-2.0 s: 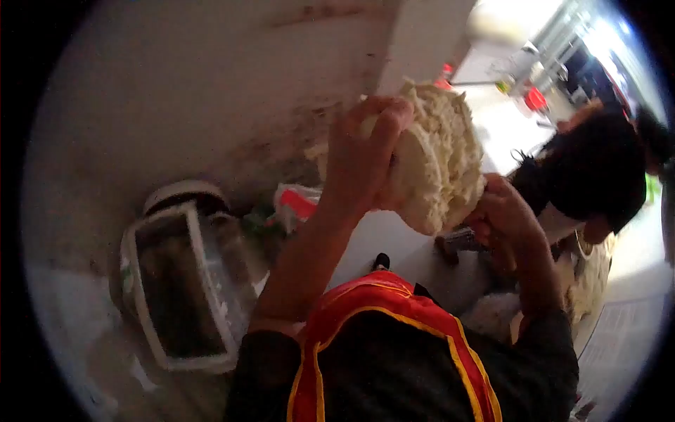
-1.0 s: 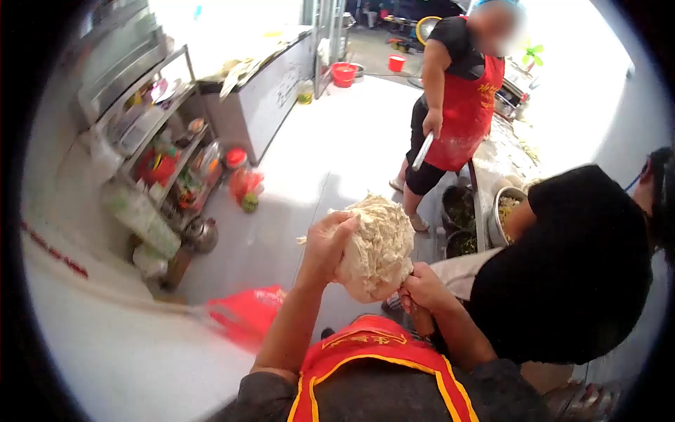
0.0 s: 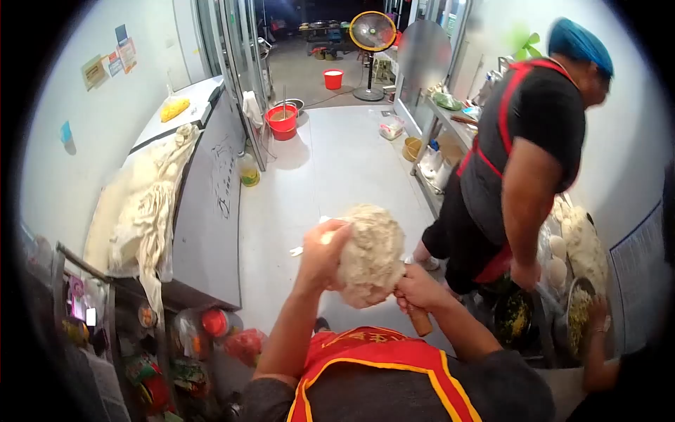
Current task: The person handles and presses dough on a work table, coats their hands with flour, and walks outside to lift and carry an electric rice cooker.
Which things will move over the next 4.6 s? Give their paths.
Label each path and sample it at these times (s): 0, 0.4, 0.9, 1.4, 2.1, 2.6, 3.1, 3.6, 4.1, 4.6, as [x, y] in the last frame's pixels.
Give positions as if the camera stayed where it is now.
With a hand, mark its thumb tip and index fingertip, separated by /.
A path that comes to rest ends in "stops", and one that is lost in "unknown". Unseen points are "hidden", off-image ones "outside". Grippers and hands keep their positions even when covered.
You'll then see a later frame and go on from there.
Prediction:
large lump of dough: [368, 255] [393, 139] [442, 95] [488, 83] [538, 110] [560, 147] [560, 145] [560, 145] [558, 156] [562, 165]
cleaver with wooden handle: [407, 298] [416, 190] [446, 133] [477, 109] [524, 131] [544, 149] [557, 163] [561, 157] [555, 153] [543, 170]
left hand: [348, 229]/[350, 229] [385, 120]/[384, 126] [441, 85]/[441, 89] [491, 76]/[491, 80] [542, 105]/[542, 108] [552, 142]/[556, 140] [561, 149]/[566, 147] [556, 149]/[560, 149] [556, 157]/[564, 150] [559, 154]/[565, 150]
right hand: [390, 278]/[387, 286] [404, 164]/[400, 168] [445, 111]/[441, 111] [483, 95]/[481, 95] [533, 121]/[531, 120] [554, 159]/[557, 162] [551, 154]/[557, 159] [554, 147]/[561, 153] [552, 141]/[559, 148] [539, 157]/[543, 168]

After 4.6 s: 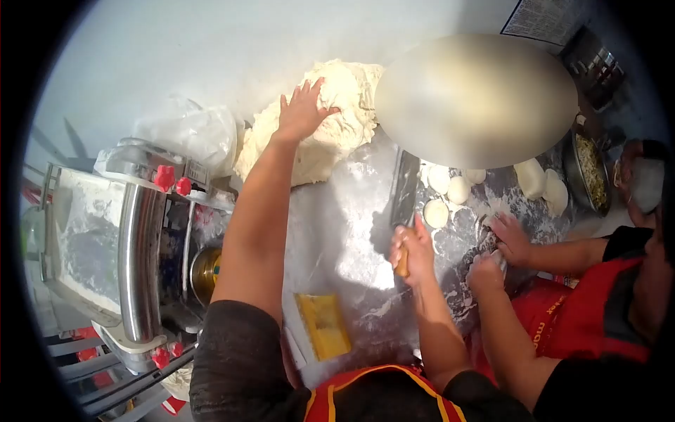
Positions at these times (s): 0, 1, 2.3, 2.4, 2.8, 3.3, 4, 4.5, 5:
cleaver with wooden handle: [404, 200] [368, 200] [368, 200] [368, 200] [377, 200] [425, 122] [433, 159] [417, 112] [445, 155]
metal flour scoop: hidden [424, 90] [514, 67] stops
right hand: [400, 231]/[413, 210] [422, 117]/[425, 128] [458, 81]/[466, 76] [397, 147]/[409, 132] [370, 250]/[384, 224] [424, 143]/[423, 144] [426, 180]/[428, 177] [412, 126]/[410, 126] [438, 171]/[438, 170]

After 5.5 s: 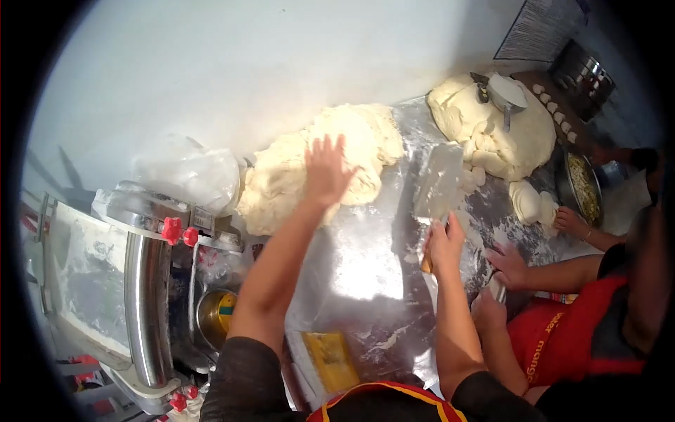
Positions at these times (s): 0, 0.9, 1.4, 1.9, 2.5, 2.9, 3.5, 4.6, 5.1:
cleaver with wooden handle: [439, 190] [421, 194] [421, 198] [430, 202] [433, 211] [414, 238] [391, 415] outside [529, 417]
left hand: [356, 169]/[341, 135] [297, 142]/[281, 132] [306, 200]/[291, 181] [348, 140]/[320, 123] [353, 181]/[337, 153] [360, 212]/[353, 190] outside/[334, 420] outside [585, 373]/[581, 375]
right hand: [436, 222]/[433, 216] [418, 235]/[416, 231] [418, 242]/[415, 230] [426, 249]/[426, 241] [426, 262]/[424, 251] [417, 311]/[420, 297] outside outside outside

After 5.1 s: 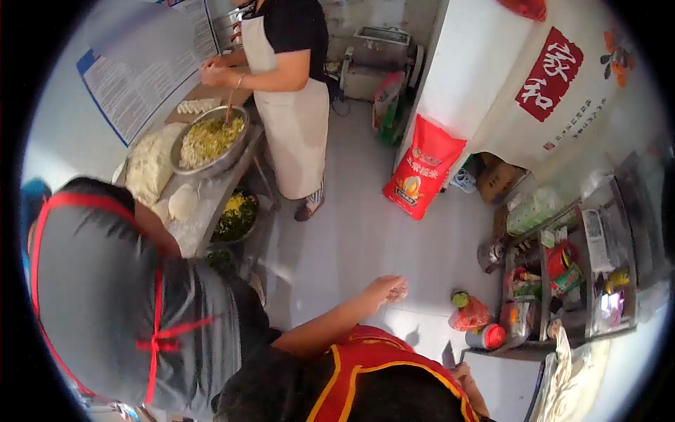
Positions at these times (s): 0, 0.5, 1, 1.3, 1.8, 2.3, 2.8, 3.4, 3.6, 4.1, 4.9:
cleaver with wooden handle: [449, 357] [459, 240] [414, 147] [394, 161] [383, 167] [398, 141] [386, 92] [387, 61] [394, 31] [404, 29] [398, 37]
left hand: [401, 278]/[406, 284] [395, 143]/[399, 150] [376, 111]/[379, 117] [354, 144]/[358, 149] [363, 165]/[356, 150] [355, 135]/[365, 132] [351, 66]/[361, 69] [337, 48]/[343, 50] [340, 42]/[345, 43] [346, 28]/[351, 30] [361, 22]/[366, 25]
right hand: [449, 370]/[454, 372] [466, 245]/[467, 244] [428, 138]/[430, 139] [412, 147]/[410, 147] [403, 146]/[400, 147] [416, 128]/[416, 130] [392, 79]/[393, 80] [384, 51]/[386, 52] [390, 24]/[390, 26] [397, 22]/[398, 24] [399, 31]/[400, 32]

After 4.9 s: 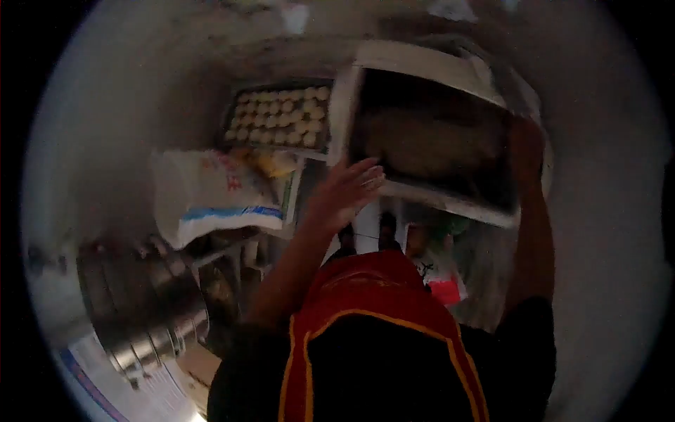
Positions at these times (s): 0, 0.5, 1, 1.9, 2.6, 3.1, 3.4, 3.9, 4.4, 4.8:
left hand: [343, 162]/[370, 160] [153, 192]/[161, 183] [220, 207]/[223, 208] [216, 193]/[217, 195] [161, 151]/[169, 153] [393, 112]/[389, 119] [412, 103]/[409, 107] [423, 122]/[424, 124] [468, 152]/[474, 153] [454, 142]/[459, 146]
right hand: [516, 128]/[517, 122] [424, 163]/[427, 142] [352, 180]/[354, 158] [307, 179]/[308, 158] [380, 183]/[382, 164] [452, 223]/[459, 206] [466, 243]/[474, 229] [463, 233]/[473, 221] [479, 208]/[487, 199] [450, 178]/[462, 162]

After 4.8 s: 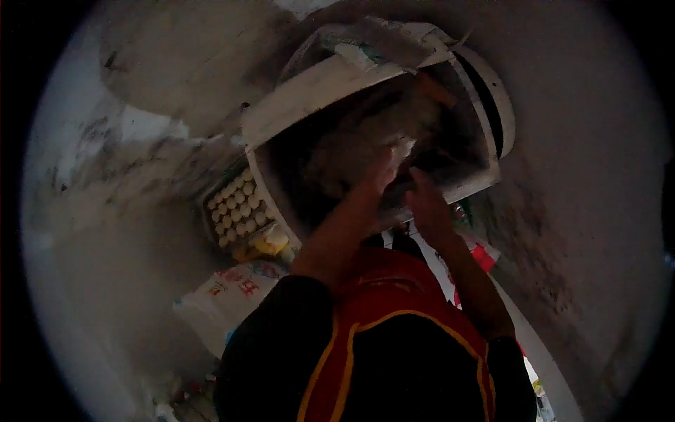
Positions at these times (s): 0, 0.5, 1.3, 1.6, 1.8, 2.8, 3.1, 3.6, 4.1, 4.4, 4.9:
left hand: [397, 140]/[404, 139] [379, 145]/[380, 142] [377, 134]/[375, 131] [352, 133]/[372, 131] [340, 153]/[365, 143] [368, 176]/[369, 161] [334, 142]/[350, 133] [319, 145]/[348, 141] [361, 136]/[354, 132] [355, 132]/[352, 132] [330, 143]/[355, 149]
right hand: [410, 196]/[411, 170] [444, 205]/[444, 185] [451, 214]/[455, 194] [375, 193]/[372, 169] [344, 164]/[351, 147] [361, 122]/[352, 120] [340, 149]/[337, 137] [369, 113]/[363, 115] [367, 133]/[348, 134] [364, 146]/[350, 147] [339, 148]/[336, 141]

